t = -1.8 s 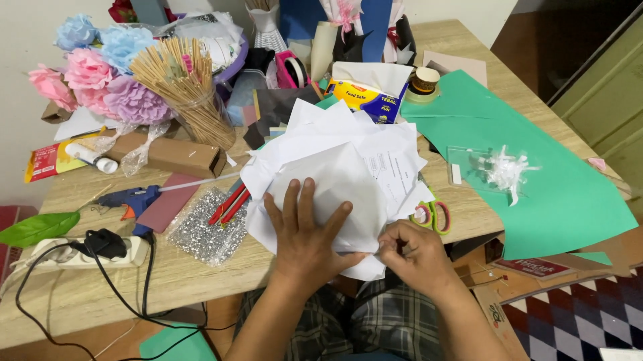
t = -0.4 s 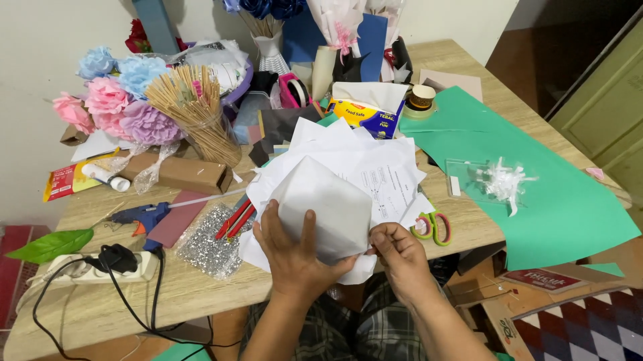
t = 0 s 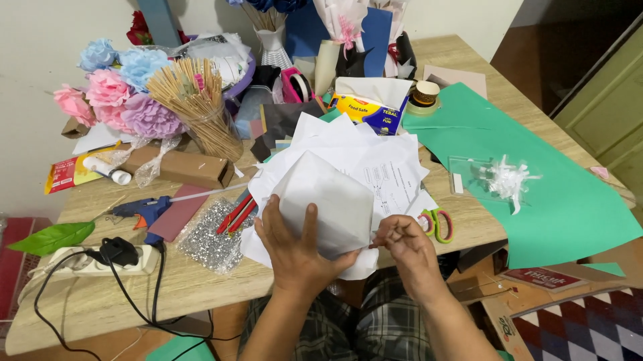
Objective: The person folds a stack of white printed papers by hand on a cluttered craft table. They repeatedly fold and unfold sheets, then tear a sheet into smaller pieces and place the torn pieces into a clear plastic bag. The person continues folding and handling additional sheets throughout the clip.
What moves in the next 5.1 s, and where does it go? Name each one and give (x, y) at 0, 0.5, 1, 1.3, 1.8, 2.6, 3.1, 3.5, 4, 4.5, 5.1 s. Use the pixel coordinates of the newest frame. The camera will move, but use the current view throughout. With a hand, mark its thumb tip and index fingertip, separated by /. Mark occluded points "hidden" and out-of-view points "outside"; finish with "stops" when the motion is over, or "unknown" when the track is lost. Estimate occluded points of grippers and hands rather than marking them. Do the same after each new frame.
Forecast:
white paper-wrapped box: (323, 204) (329, 206) (332, 208) (329, 208) (331, 211) (328, 212) (329, 213) (327, 212) (331, 215) (332, 216) (338, 216)
left hand: (360, 247)/(311, 205) (363, 244)/(325, 207) (371, 252)/(329, 210) (367, 255)/(321, 212) (366, 253)/(326, 216) (363, 257)/(316, 218) (367, 255)/(321, 220) (362, 255)/(317, 221) (367, 257)/(330, 226) (369, 266)/(332, 225) (373, 271)/(346, 227)
right hand: (394, 244)/(383, 224) (380, 245)/(379, 234) (382, 238)/(379, 234) (377, 244)/(377, 234) (384, 238)/(381, 240) (373, 247)/(380, 220) (380, 237)/(380, 216) (376, 243)/(375, 222) (384, 238)/(383, 235) (385, 232)/(381, 232) (391, 236)/(387, 230)

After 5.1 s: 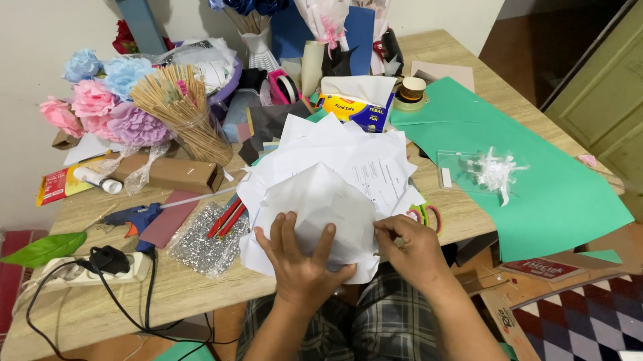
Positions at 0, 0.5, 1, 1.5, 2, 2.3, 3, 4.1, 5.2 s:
white paper-wrapped box: (323, 215) (319, 215) (323, 217) (309, 216) (314, 220) (320, 222) (312, 221) (311, 217) (316, 217)
left hand: (360, 267)/(331, 224) (357, 266)/(322, 226) (360, 266)/(329, 227) (349, 264)/(302, 227) (352, 266)/(309, 235) (358, 266)/(319, 238) (348, 267)/(298, 235) (347, 265)/(300, 228) (351, 271)/(319, 232)
right hand: (379, 232)/(375, 226) (377, 224)/(373, 221) (375, 224)/(372, 223) (377, 218)/(372, 209) (368, 228)/(368, 204) (375, 222)/(369, 202) (367, 224)/(365, 202) (369, 209)/(362, 205) (373, 214)/(372, 209)

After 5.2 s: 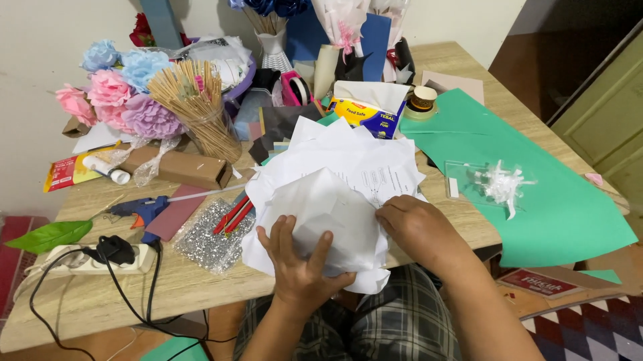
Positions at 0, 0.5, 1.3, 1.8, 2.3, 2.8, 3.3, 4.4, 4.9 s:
white paper-wrapped box: (325, 219) (319, 225) (304, 230) (253, 220) (289, 225) (303, 231) (313, 221) (343, 261) (356, 268)
torn printed paper sheet: (374, 263) (367, 246) (284, 186) (287, 222) (362, 203) (421, 214) (396, 219) (422, 227) (427, 237)
left hand: (358, 275)/(328, 234) (350, 275)/(302, 239) (333, 275)/(258, 238) (262, 260)/(197, 233) (273, 267)/(233, 219) (268, 267)/(261, 179) (312, 286)/(272, 199) (333, 335)/(306, 239) (339, 338)/(320, 243)
right hand: (381, 219)/(380, 214) (376, 210)/(374, 211) (377, 221)/(381, 198) (320, 293)/(363, 238) (413, 234)/(414, 205) (456, 201)/(487, 175) (377, 240)/(410, 226) (401, 221)/(400, 234) (404, 242)/(397, 239)

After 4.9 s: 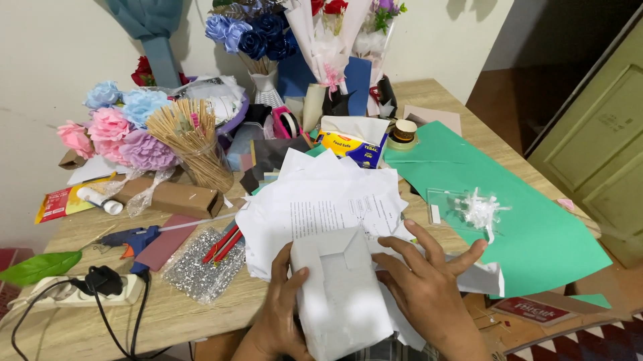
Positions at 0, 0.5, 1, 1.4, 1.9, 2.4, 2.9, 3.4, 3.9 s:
white paper-wrapped box: (340, 292) (344, 274) (338, 276) (335, 276) (308, 237) (305, 216) (293, 220) (288, 216) (285, 222)
torn printed paper sheet: (407, 261) (403, 234) (392, 230) (389, 229) (373, 247) (368, 242) (365, 255) (359, 260) (372, 265)
left hand: outside/(305, 268) (340, 321)/(315, 261) (332, 324)/(304, 266) (327, 330)/(299, 269) (283, 294)/(280, 216) (290, 252)/(271, 198) (329, 235)/(321, 199) (324, 225)/(309, 193) (322, 228)/(311, 194)
right hand: (386, 266)/(379, 263) (379, 252)/(375, 247) (372, 249)/(370, 251) (374, 243)/(367, 244) (367, 218)/(361, 220) (352, 215)/(346, 216) (347, 215)/(345, 217) (355, 220)/(354, 229) (415, 228)/(425, 216)

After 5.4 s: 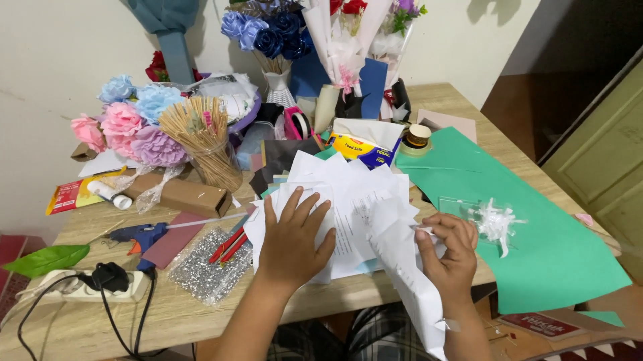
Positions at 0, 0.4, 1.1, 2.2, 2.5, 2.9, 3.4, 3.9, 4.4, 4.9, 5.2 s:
torn printed paper sheet: (404, 261) (411, 287) (369, 251) (379, 320) (389, 322) (392, 326) (384, 312) (418, 319) (422, 322) (423, 320) (399, 297)
left hand: (331, 230)/(328, 205) (421, 306)/(394, 246) (328, 266)/(340, 250) (361, 303)/(363, 293) (365, 309)/(365, 309) (368, 314)/(380, 295) (422, 338)/(391, 300) (397, 307)/(399, 309) (386, 305)/(391, 305) (369, 300)/(372, 304) (365, 297)/(366, 290)
right hand: (419, 233)/(420, 231) (422, 266)/(422, 255) (433, 296)/(441, 254) (396, 299)/(390, 286) (403, 289)/(403, 297) (401, 293)/(396, 296) (410, 291)/(406, 292) (427, 303)/(424, 304) (434, 292)/(427, 292) (525, 218)/(530, 212) (500, 240)/(483, 227)

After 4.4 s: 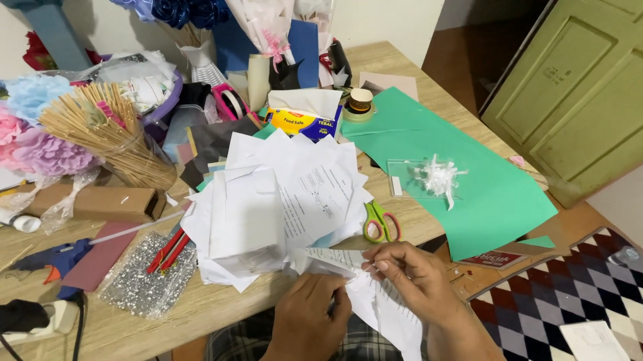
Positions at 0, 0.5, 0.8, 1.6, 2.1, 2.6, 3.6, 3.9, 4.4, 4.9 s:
torn printed paper sheet: (374, 296) (373, 295) (350, 275) (326, 243) (361, 206) (332, 216) (333, 218) (333, 221) (355, 209) (411, 205)
left hand: (338, 286)/(342, 286) (319, 286)/(322, 289) (316, 282)/(317, 274) (267, 259)/(264, 254) (276, 305)/(324, 251) (319, 254)/(335, 253) (345, 261)/(340, 261) (347, 264)/(350, 274) (364, 275)/(333, 238) (382, 298)/(362, 262)
right hand: (382, 264)/(377, 265) (464, 174)/(468, 167) (448, 196)/(432, 185) (407, 236)/(391, 214) (398, 226)/(411, 208) (387, 263)/(459, 234) (355, 272)/(356, 266) (362, 269)/(362, 264) (362, 274)/(359, 268) (380, 259)/(378, 258)

